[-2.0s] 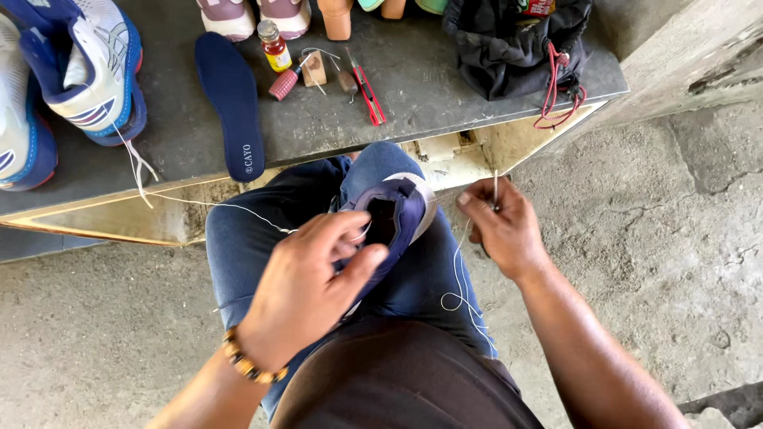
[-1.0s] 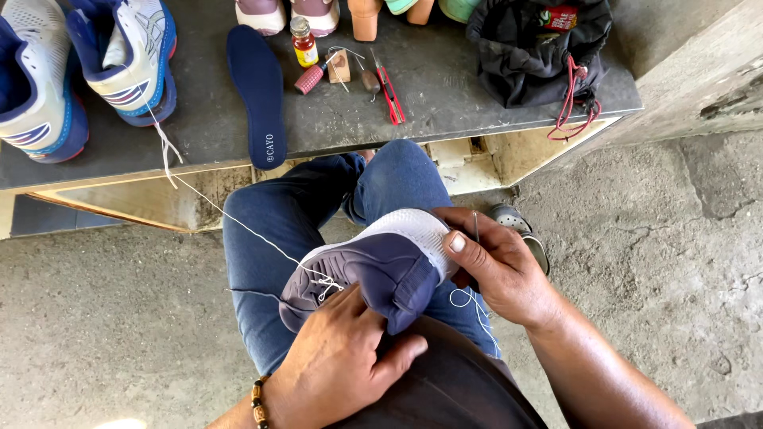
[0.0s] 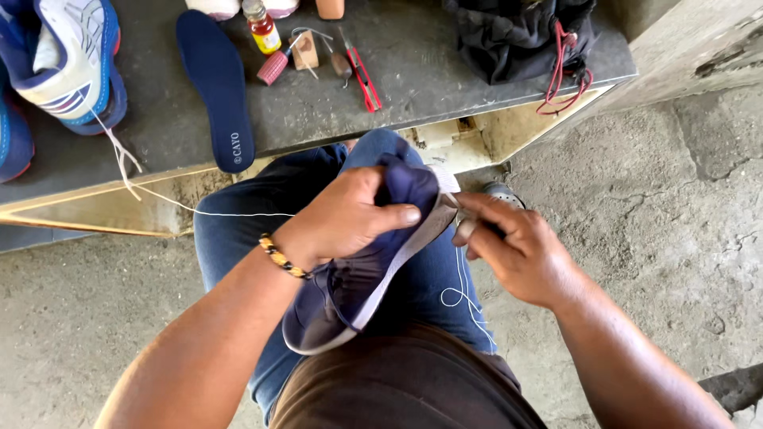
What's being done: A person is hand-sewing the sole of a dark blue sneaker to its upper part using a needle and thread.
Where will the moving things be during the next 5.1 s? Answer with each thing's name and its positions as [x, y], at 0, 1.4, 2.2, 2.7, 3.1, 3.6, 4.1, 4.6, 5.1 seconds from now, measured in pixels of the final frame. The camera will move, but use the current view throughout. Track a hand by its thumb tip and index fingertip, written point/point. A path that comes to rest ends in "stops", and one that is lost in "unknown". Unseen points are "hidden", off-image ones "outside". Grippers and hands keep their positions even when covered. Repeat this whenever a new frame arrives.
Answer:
dark blue sneaker: [372, 262] [375, 259] [371, 266] [350, 265] [350, 260] [350, 255] [348, 260] [358, 255] [359, 251]
sewing awl with dark handle: [471, 219] [472, 217] [438, 213] [422, 200] [423, 196] [415, 194] [449, 186] [491, 173] [456, 206]
white sewing thread: [262, 214] [262, 214] [262, 214] [249, 211] [326, 227] [325, 235] [436, 186] [452, 180] [281, 197]
left hand: [412, 213]/[410, 198] [404, 228]/[418, 200] [397, 237]/[402, 224] [385, 224]/[383, 211] [298, 249]/[274, 230] [331, 206]/[348, 193] [345, 213]/[364, 208] [340, 220]/[360, 204] [167, 204]/[185, 174]
right hand: [467, 228]/[449, 197] [484, 220]/[447, 200] [450, 224]/[434, 216] [421, 202]/[440, 201] [432, 199]/[436, 193] [426, 199]/[434, 187] [406, 204]/[469, 178] [482, 176]/[483, 186] [427, 214]/[442, 206]

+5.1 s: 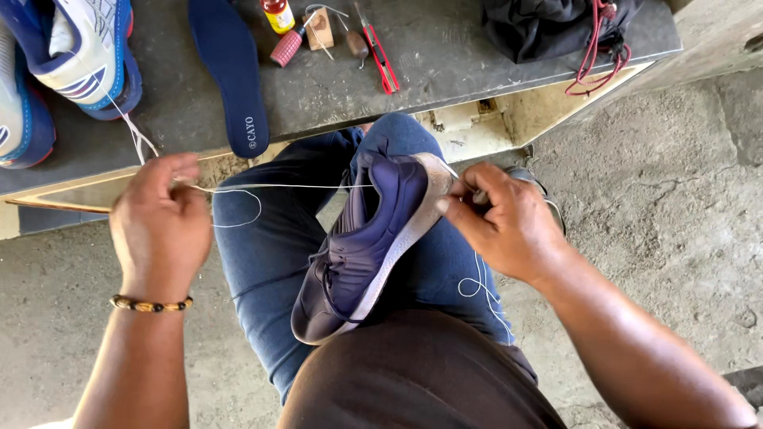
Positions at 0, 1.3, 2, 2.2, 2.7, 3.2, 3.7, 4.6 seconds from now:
sewing awl with dark handle: [475, 197] [483, 209] [422, 179] [452, 179] [480, 213] [444, 192] [443, 177] [473, 208]
white sewing thread: [292, 186] [270, 207] stops
left hand: [178, 192]/[195, 162] [391, 217]/[367, 214] [404, 220]/[384, 203] [394, 218]/[381, 209] [391, 213]/[389, 201] [397, 215]/[386, 211] [393, 215]/[380, 213] [390, 212]/[403, 193]
right hand: [443, 205]/[460, 196] [481, 215]/[466, 199] [436, 177]/[447, 186] [459, 178]/[467, 185] [473, 220]/[459, 189] [435, 189]/[436, 180] [448, 180]/[438, 171] [471, 220]/[447, 189]

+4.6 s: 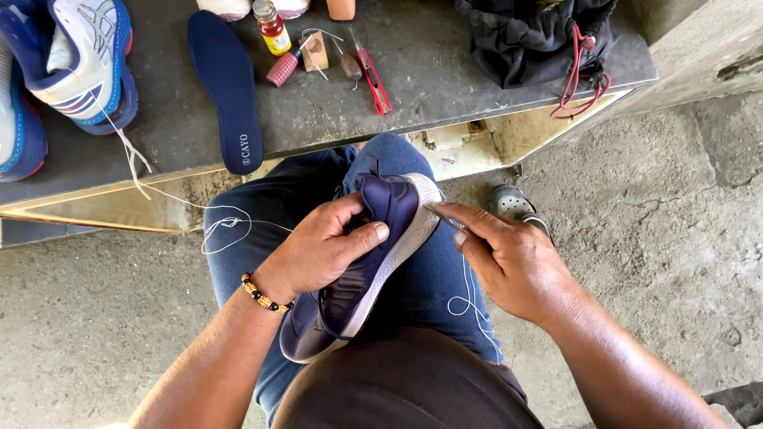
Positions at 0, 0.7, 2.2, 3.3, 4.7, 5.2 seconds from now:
sewing awl with dark handle: [465, 228] [461, 226] [463, 225] [458, 221] [432, 205] [433, 206]
white sewing thread: [268, 223] [268, 223] [268, 223] [268, 223] [250, 223] [273, 217]
left hand: [384, 231]/[397, 212] [381, 231]/[394, 214] [381, 234]/[394, 210] [384, 236]/[398, 209] [359, 208]/[368, 202] [370, 225]/[376, 215]
right hand: [462, 239]/[440, 209] [461, 238]/[437, 208] [462, 233]/[440, 209] [463, 229]/[439, 207] [430, 209]/[446, 210] [421, 211]/[443, 207]

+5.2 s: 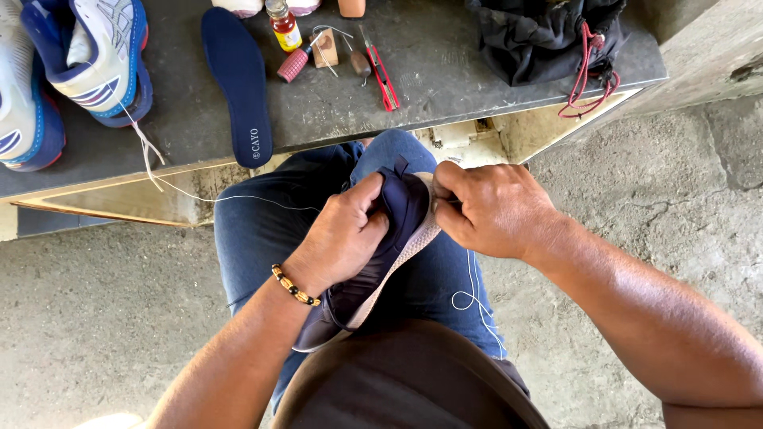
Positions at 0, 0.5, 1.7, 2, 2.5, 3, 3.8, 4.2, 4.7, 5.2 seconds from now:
sewing awl with dark handle: [444, 199] hidden [471, 206] [480, 212] [468, 212] [468, 214] [477, 221] [480, 226] [450, 203] [475, 218]
white sewing thread: [286, 207] [280, 205] [363, 205] [455, 206] [450, 191] [447, 197] [379, 212] [379, 214] [361, 209] [361, 206]
left hand: [380, 218]/[386, 208] [370, 211]/[385, 192] [344, 217]/[351, 191] [395, 235]/[383, 204] [406, 219]/[395, 195] [383, 218]/[382, 224] [368, 211]/[365, 214] [370, 215]/[365, 216] [341, 214]/[341, 213] [332, 202]/[332, 199]
right hand: [431, 204]/[453, 200] [432, 198]/[486, 194] [478, 204]/[466, 197] [476, 209]/[463, 203] [464, 199]/[456, 199] [460, 211]/[455, 199] [477, 221]/[468, 212] [480, 231]/[465, 235] [439, 205]/[433, 208] [477, 218]/[471, 212]

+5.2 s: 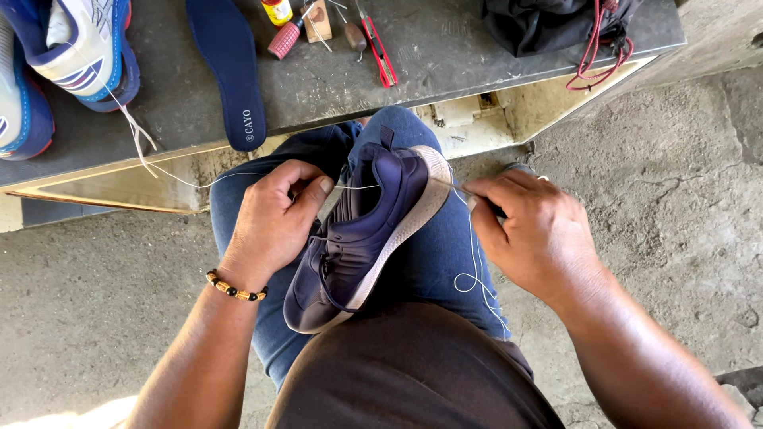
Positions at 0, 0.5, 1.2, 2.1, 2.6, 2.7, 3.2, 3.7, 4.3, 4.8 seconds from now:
dark blue sneaker: [367, 232] [375, 236] [369, 232] [373, 234] [367, 233] [368, 233] [368, 232] [364, 233] [380, 223] [382, 228]
sewing awl with dark handle: [475, 198] [473, 199] [443, 187] [449, 193] [440, 188] [441, 189] [441, 190] [466, 188] [470, 184] [478, 189]
white sewing thread: [355, 187] [369, 191] [431, 182] [435, 184] [427, 182] [428, 183] [426, 182] [347, 201] [359, 199] [454, 176]
left hand: [326, 184]/[326, 180] [381, 204]/[364, 188] [383, 200]/[368, 205] [375, 202]/[373, 215] [370, 200]/[367, 216] [367, 198]/[365, 214] [369, 198]/[368, 212] [334, 179]/[316, 163] [390, 184]/[368, 145] [413, 213]/[377, 199]
right hand: [477, 197]/[470, 191] [474, 200]/[457, 194] [442, 190]/[433, 187] [440, 198]/[440, 189] [430, 198]/[437, 181] [428, 196]/[437, 181] [428, 196]/[434, 180] [462, 188]/[448, 179] [465, 191]/[454, 177] [478, 196]/[466, 175]

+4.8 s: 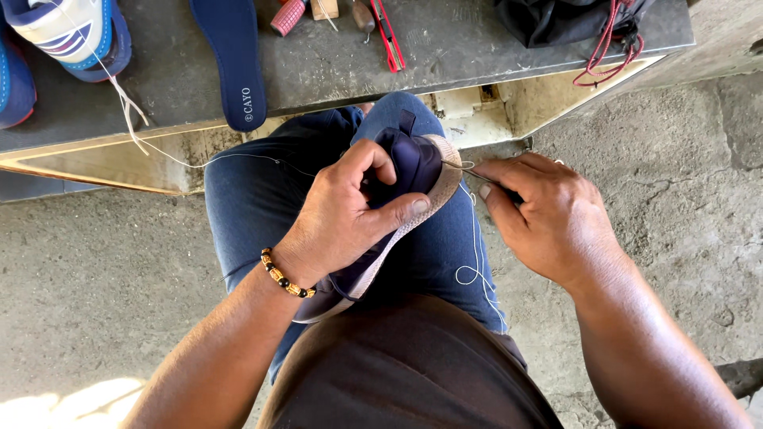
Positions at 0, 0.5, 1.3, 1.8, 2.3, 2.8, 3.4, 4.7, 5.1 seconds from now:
dark blue sneaker: [387, 217] [387, 217] [383, 222] [381, 218] [361, 227] [362, 228] [391, 210] [375, 230] [375, 230]
sewing awl with dark handle: [489, 181] [479, 185] [487, 202] [474, 177] [466, 176] [462, 181] [472, 182] [494, 187] [486, 176]
white sewing thread: [465, 167] [465, 182] [463, 192] [376, 186] [356, 192] [368, 191] [461, 180] [467, 187] [464, 178]
left hand: [423, 203]/[386, 187] [422, 213]/[396, 180] [409, 206]/[403, 174] [395, 254]/[371, 155] [314, 204]/[170, 106] [351, 177]/[217, 52] [431, 222]/[393, 187] [406, 196]/[405, 177] [402, 195]/[404, 176]
right hand: [489, 188]/[477, 166] [475, 193]/[471, 175] [491, 206]/[469, 193] [465, 183]/[461, 173] [460, 184]/[454, 169] [459, 190]/[454, 176] [468, 190]/[458, 176] [490, 185]/[474, 178] [494, 175]/[477, 167]

